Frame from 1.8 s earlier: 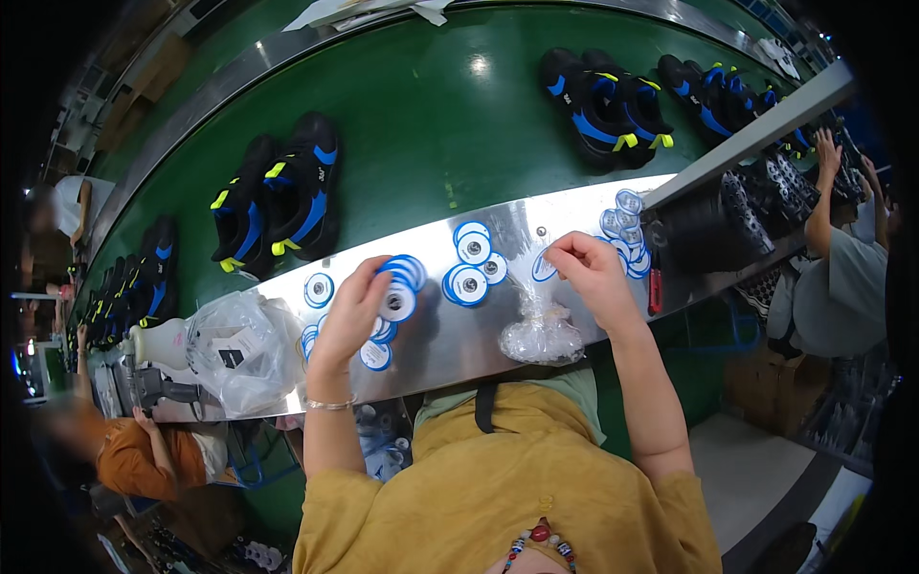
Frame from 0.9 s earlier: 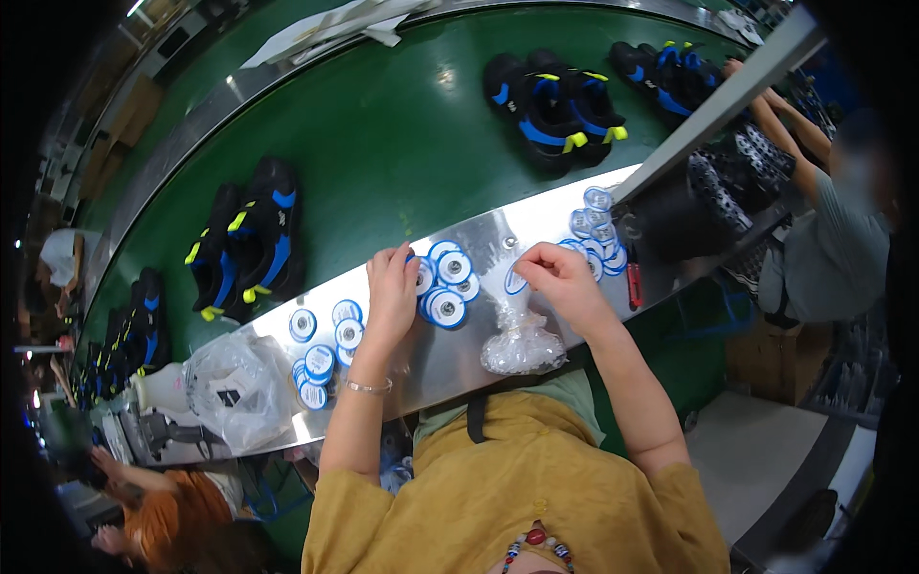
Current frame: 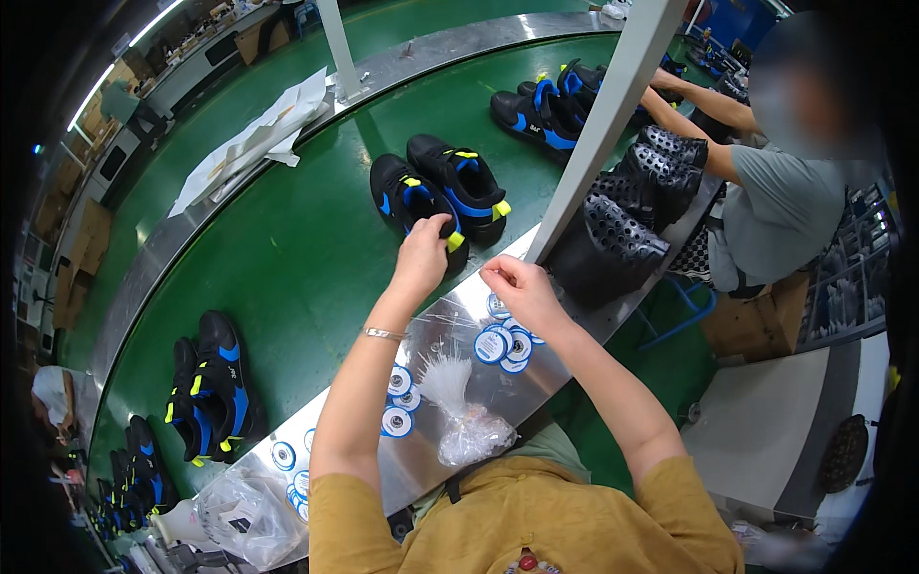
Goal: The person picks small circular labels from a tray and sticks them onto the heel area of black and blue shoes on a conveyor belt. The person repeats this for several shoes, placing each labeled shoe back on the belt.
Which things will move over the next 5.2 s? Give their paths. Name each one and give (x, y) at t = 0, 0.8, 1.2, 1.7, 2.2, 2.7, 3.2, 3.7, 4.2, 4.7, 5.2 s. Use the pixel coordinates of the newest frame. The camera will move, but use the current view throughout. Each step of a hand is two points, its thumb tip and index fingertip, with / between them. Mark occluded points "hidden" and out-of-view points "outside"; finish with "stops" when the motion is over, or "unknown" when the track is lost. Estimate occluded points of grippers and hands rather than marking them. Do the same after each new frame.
round blue-and-white tag: (497, 301) (434, 259) (425, 266) (419, 282) (412, 286) (402, 293) (395, 299) (384, 307) stops
black and blue shoe: (414, 205) (398, 220) (371, 235) (371, 235) (371, 235) (371, 235) (371, 235) (371, 235) (366, 243) (348, 255) (348, 255)
left hand: (441, 240)/(446, 217) (413, 274)/(415, 272) (399, 275)/(400, 278) (415, 263)/(412, 266) (397, 269)/(396, 273) (389, 285)/(387, 269) (383, 287)/(378, 272) (382, 301)/(359, 266) (382, 285)/(368, 252) (477, 391)/(466, 356) (381, 388)/(364, 377)
right hand: (485, 276)/(484, 277) (442, 269)/(441, 265) (431, 266)/(428, 258) (418, 251)/(414, 248) (408, 263)/(406, 262) (392, 272)/(396, 272) (395, 277)/(395, 282) (413, 260)/(409, 256) (463, 316)/(474, 319) (459, 302)/(453, 300) (456, 309)/(452, 310)

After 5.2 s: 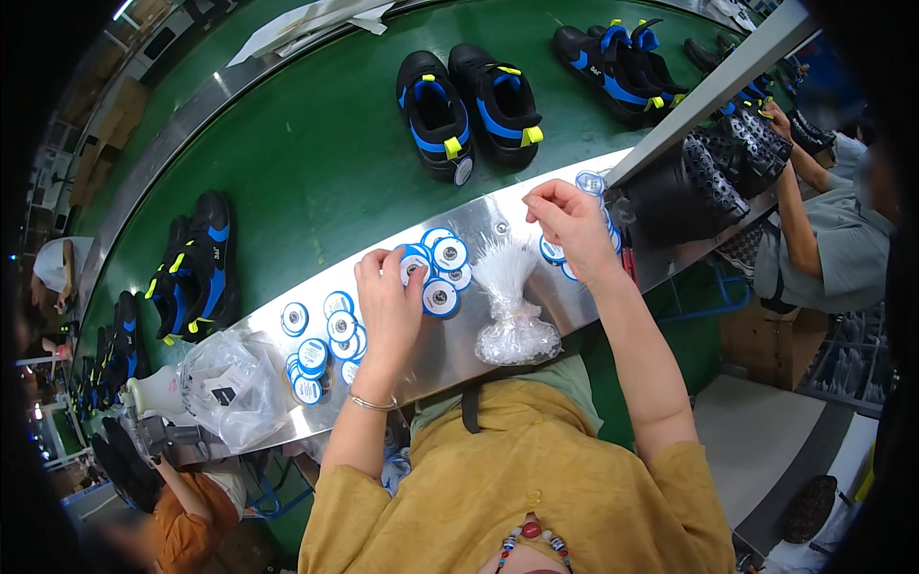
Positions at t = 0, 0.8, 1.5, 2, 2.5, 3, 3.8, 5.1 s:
round blue-and-white tag: (412, 267) (393, 271) (460, 192) (508, 197) (527, 238) (602, 193) (635, 194) (600, 114)
left hand: (419, 270)/(403, 253) (396, 268)/(384, 257) (435, 201)/(424, 201) (468, 219)/(457, 212) (466, 221)/(466, 212) (525, 193)/(526, 187) (563, 117)/(579, 111) (539, 114)/(542, 115)
right hand: (530, 200)/(525, 200) (503, 215)/(501, 218) (474, 227)/(480, 234) (487, 209)/(488, 212) (486, 231)/(485, 223) (533, 219)/(528, 218) (598, 209)/(592, 209) (573, 128)/(568, 121)

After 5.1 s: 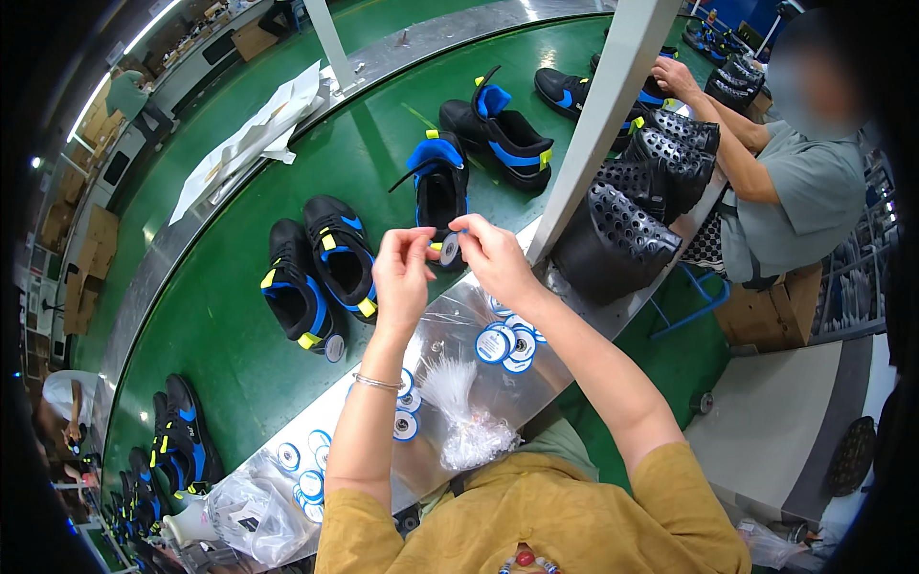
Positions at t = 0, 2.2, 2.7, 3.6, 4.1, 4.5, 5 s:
round blue-and-white tag: (449, 250) (414, 278) (422, 275) stops
black and blue shoe: (439, 191) (439, 191) (419, 218) (390, 231) (373, 237) (393, 234) (400, 223)
left hand: (423, 235)/(428, 233) (411, 264)/(404, 235) (398, 239)/(383, 212) (366, 227)/(382, 217) (379, 239)/(355, 225) (391, 243)/(371, 220) (406, 245)/(387, 217)
right hand: (462, 236)/(457, 228) (421, 253)/(422, 260) (418, 198)/(418, 177) (407, 189)/(411, 190) (380, 232)/(365, 211) (414, 230)/(403, 226) (421, 258)/(411, 237)

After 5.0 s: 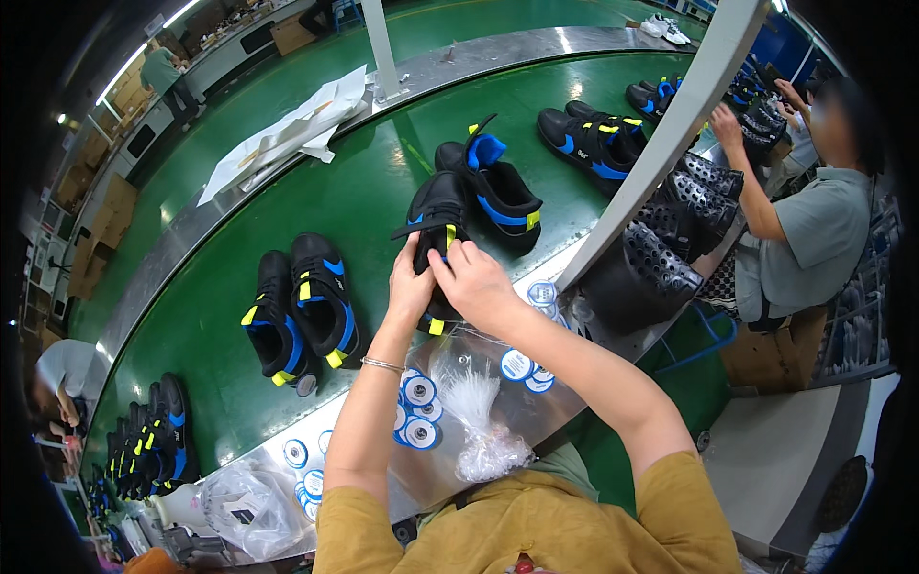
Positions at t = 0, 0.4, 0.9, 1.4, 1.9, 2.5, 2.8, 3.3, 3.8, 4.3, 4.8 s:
black and blue shoe: (439, 240) (442, 241) (430, 252) (425, 255) (421, 258) (373, 243) (364, 244) stops
black and blue shoe: (494, 194) (494, 194) (494, 194) (494, 194) (494, 194) (457, 211) (446, 225) (456, 235) (454, 239) (451, 245) (444, 249)
left hand: (434, 263)/(417, 233) (434, 274)/(420, 236) (435, 285)/(393, 240) (434, 289)/(418, 259) (418, 289)/(405, 263) (344, 246)/(329, 232) (427, 221)/(398, 198) (425, 237)/(410, 212) (421, 246)/(403, 211) (421, 247)/(423, 235) (415, 252)/(408, 243)
right hand: (450, 278)/(443, 256) (468, 231)/(464, 217) (467, 263)/(442, 240) (465, 265)/(437, 246) (451, 270)/(417, 255) (459, 254)/(463, 247) (453, 220)/(467, 211) (465, 226)/(457, 214) (459, 222)/(440, 217) (456, 226)/(438, 227) (432, 229)/(423, 221)

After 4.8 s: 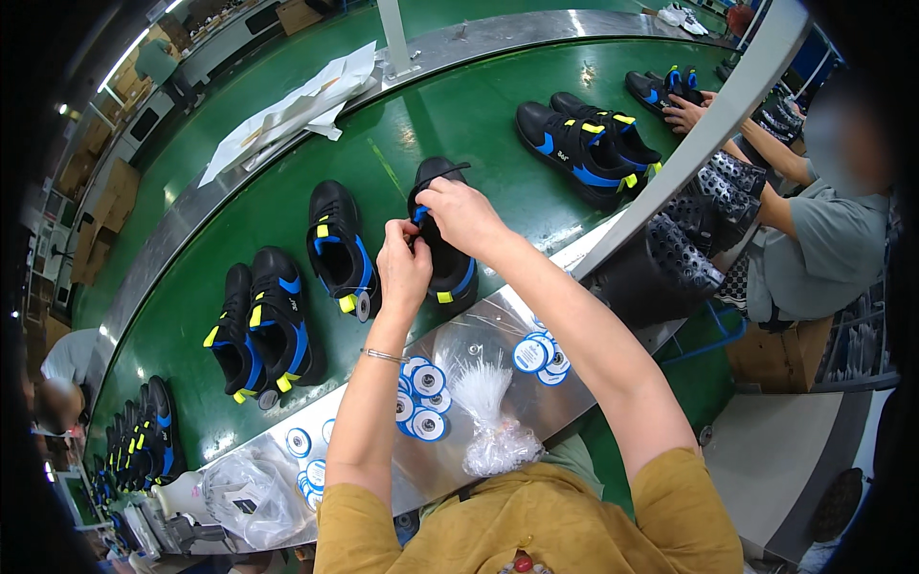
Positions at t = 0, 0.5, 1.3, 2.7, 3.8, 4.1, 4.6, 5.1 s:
black and blue shoe: (447, 238) (438, 242) (427, 238) (388, 249) (345, 289) stops
left hand: (417, 237)/(409, 228) (412, 240)/(411, 220) (403, 241)/(403, 232) (353, 287)/(350, 278) (317, 344)/(303, 330) (354, 373)/(341, 357) (413, 388)/(403, 371) (482, 403)/(477, 384)
right hand: (435, 213)/(425, 205) (434, 220)/(424, 210) (454, 195)/(459, 192) (410, 280)/(405, 275) outside outside outside (511, 343)/(517, 340)

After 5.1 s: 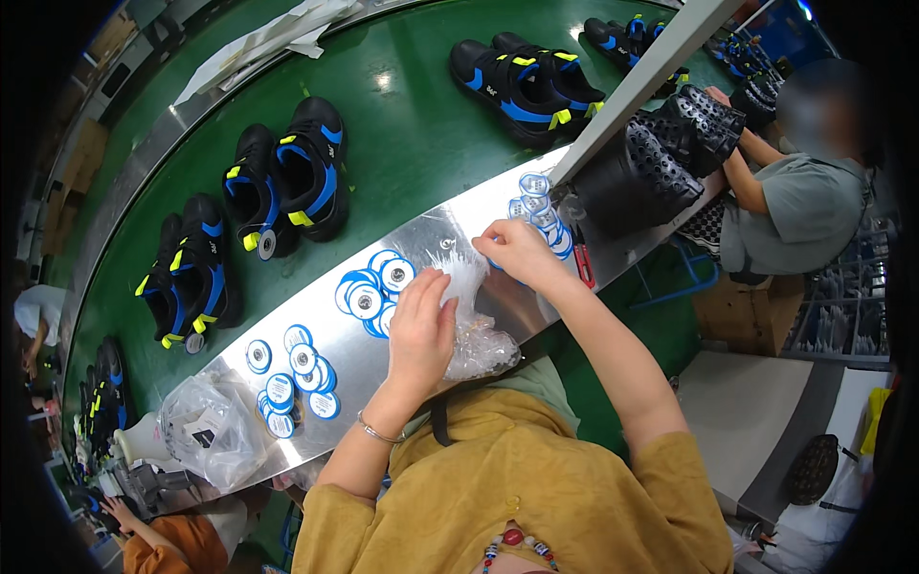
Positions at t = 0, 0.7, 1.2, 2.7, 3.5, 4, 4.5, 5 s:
round blue-and-white tag: (365, 301) (365, 301) (365, 301) (378, 286) (393, 239) (430, 227) (463, 220) (547, 197)
left hand: (450, 303)/(446, 279) (482, 315)/(474, 277) (492, 316)/(480, 277) (381, 282)/(361, 280) (398, 238)/(391, 238) (419, 226)/(419, 228) (455, 208)/(454, 204) (495, 145)/(494, 125)
right hand: (480, 244)/(486, 244) (470, 242)/(473, 245) (468, 245)/(476, 247) (507, 195)/(500, 196) (445, 239)/(448, 245) (453, 221)/(456, 228) (472, 208)/(470, 205) (538, 168)/(536, 170)

